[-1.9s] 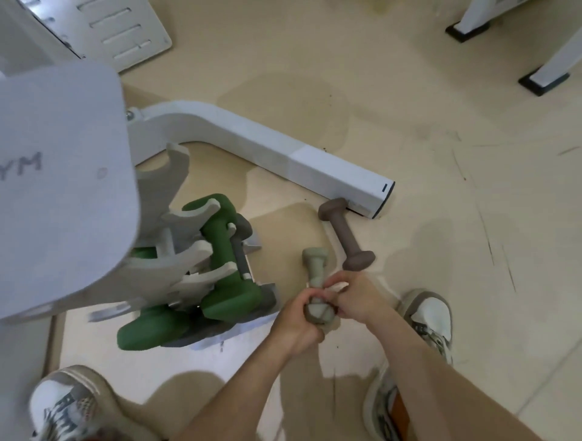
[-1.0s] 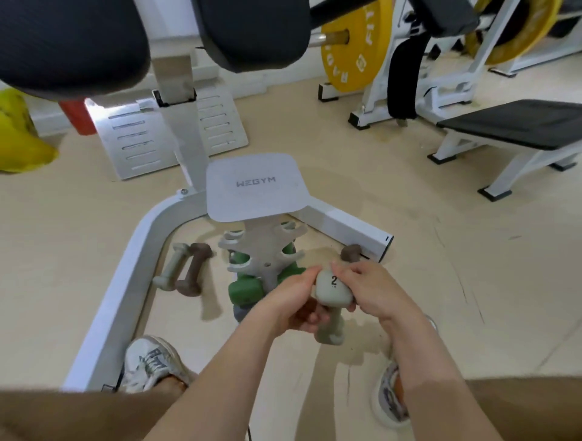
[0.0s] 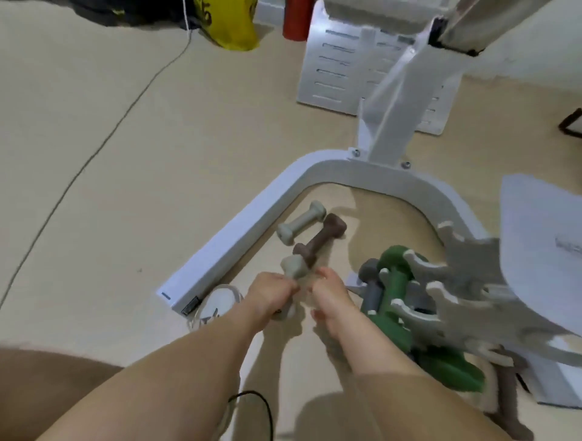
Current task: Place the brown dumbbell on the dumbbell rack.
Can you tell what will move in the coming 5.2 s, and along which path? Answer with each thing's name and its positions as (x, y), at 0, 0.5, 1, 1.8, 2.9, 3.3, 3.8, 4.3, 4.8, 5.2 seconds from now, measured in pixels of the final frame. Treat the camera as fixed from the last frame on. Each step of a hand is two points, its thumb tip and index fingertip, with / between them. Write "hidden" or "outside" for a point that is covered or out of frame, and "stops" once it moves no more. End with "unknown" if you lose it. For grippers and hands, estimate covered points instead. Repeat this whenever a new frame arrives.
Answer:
brown dumbbell: (320, 239) (318, 236) (293, 273) (304, 259) (399, 289) (402, 268) (423, 284) stops
left hand: (296, 288)/(297, 294) (282, 260)/(287, 264) (277, 257)/(288, 290) (299, 246)/(297, 261) (402, 265)/(412, 285) (397, 253)/(414, 261) (423, 266)/(428, 278) (424, 289)/(428, 298) (419, 322)/(399, 305) (427, 316)/(406, 300)
right hand: (310, 279)/(305, 266) (297, 258)/(294, 251) (297, 250)/(285, 276) (334, 253)/(295, 258) (435, 293)/(388, 302) (423, 306)/(403, 296) (425, 314)/(410, 308) (423, 310)/(414, 305) (429, 308)/(412, 306) (430, 307)/(402, 310)

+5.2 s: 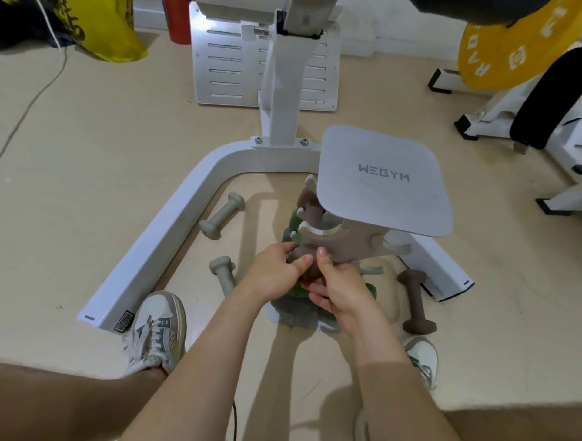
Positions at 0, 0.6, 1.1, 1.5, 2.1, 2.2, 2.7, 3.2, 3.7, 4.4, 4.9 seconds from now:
brown dumbbell: (309, 228) (317, 247) stops
brown dumbbell: (416, 302) (416, 302) (422, 299) (415, 317) (473, 347) (469, 357) (390, 392) (446, 400) (463, 417) (448, 382) (438, 359)
left hand: (315, 254)/(306, 249) (376, 326)/(401, 333) (418, 295)/(422, 292) (421, 314)/(429, 315) (434, 329)/(446, 375) (435, 333)/(448, 390) (417, 352)/(402, 370) (436, 389)/(442, 385) (426, 322)/(431, 414) unknown
right hand: (319, 247)/(304, 258) (392, 317)/(383, 306) (420, 280)/(421, 279) (413, 273)/(404, 284) (514, 324)/(496, 332) (507, 333)/(484, 332) (441, 355)/(424, 332) (437, 371)/(462, 302) (462, 345)/(484, 357) (441, 350)/(422, 367) (430, 370)/(382, 356)

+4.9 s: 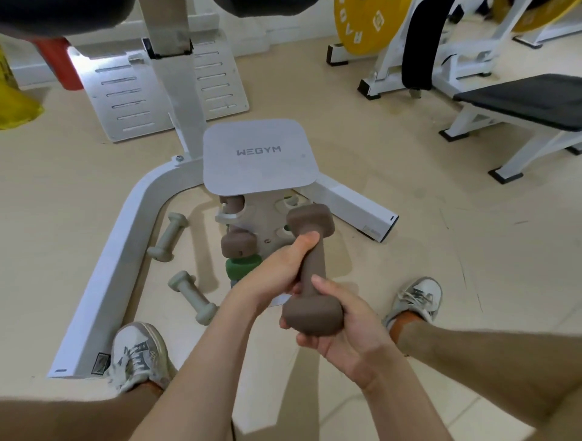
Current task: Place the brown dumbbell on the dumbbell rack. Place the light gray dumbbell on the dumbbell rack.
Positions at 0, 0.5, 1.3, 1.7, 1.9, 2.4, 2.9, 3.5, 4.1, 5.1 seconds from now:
brown dumbbell: (312, 268) (344, 214) (309, 220) (301, 219) (299, 220) (296, 222) (293, 230) stops
light gray dumbbell: (167, 236) (167, 236) (167, 236) (167, 236) (167, 236) (167, 236) (167, 236) (167, 236) (167, 236) (132, 257)
left hand: (320, 232)/(325, 261) (324, 239)/(345, 266) (303, 228)/(312, 241) (291, 225)/(312, 240) (289, 230)/(311, 244) (287, 231)/(310, 247) (235, 234)/(254, 252) (238, 240)/(252, 264) (159, 273)/(162, 268) (138, 255)/(142, 254)
right hand: (309, 279)/(288, 286) (333, 222)/(331, 232) (305, 212)/(298, 216) (308, 206)/(293, 218) (309, 219)/(304, 217) (302, 225)/(302, 223) (299, 224)/(298, 230) (250, 234)/(251, 236) (169, 282)/(170, 261) (139, 255)/(138, 266)

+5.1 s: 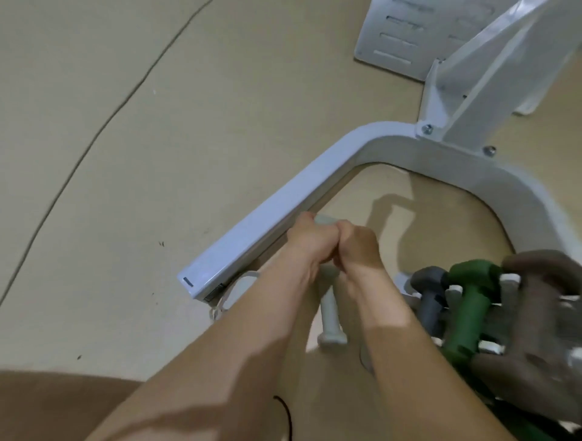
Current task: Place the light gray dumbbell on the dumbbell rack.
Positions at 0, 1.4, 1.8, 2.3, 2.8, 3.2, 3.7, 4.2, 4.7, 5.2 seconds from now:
light gray dumbbell: (325, 223) outside hidden hidden outside outside outside outside outside outside
left hand: (339, 233)/(332, 224) outside unknown
right hand: (334, 228)/(325, 242) outside unknown

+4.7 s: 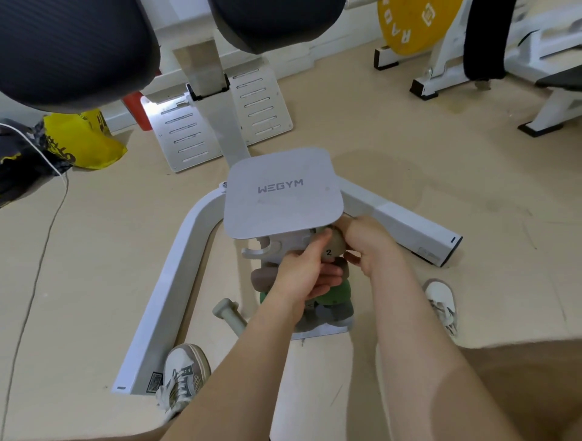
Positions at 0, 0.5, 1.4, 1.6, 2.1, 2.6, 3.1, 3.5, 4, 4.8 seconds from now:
light gray dumbbell: (235, 322) (235, 322) (235, 322) (235, 322) (235, 318) (225, 334) (195, 316) (200, 322) (176, 319) (183, 275)
left hand: (329, 227)/(339, 257) (328, 228)/(343, 255) (251, 299)/(261, 313) (221, 339)/(231, 321) (222, 326)/(220, 323) (208, 335)/(207, 334) (162, 291)/(170, 303) (161, 290)/(170, 291) (119, 285)/(139, 291) (172, 253)/(196, 273)
right hand: (325, 214)/(327, 227) (315, 206)/(312, 217) (267, 307)/(272, 333) (225, 331)/(216, 341) (224, 321)/(230, 323) (210, 337)/(208, 342) (159, 309)/(156, 325) (168, 316)/(174, 338) (163, 312)/(147, 316) (195, 297)/(194, 313)

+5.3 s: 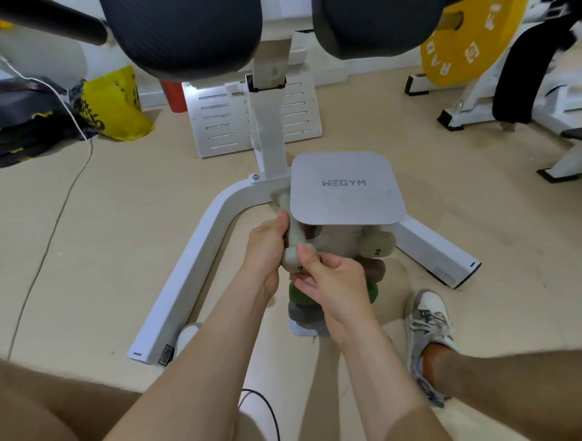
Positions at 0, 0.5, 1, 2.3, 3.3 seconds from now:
light gray dumbbell: (295, 229) (297, 231) (302, 235) (310, 239) (310, 239)
left hand: (284, 210)/(299, 221) (301, 214)/(313, 214) (301, 208)/(305, 238) (307, 223)/(320, 249) (298, 259)/(300, 276)
right hand: (298, 245)/(296, 251) (305, 229)/(301, 238) (311, 225)/(305, 242) (367, 223)/(361, 228) (381, 261)/(369, 275)

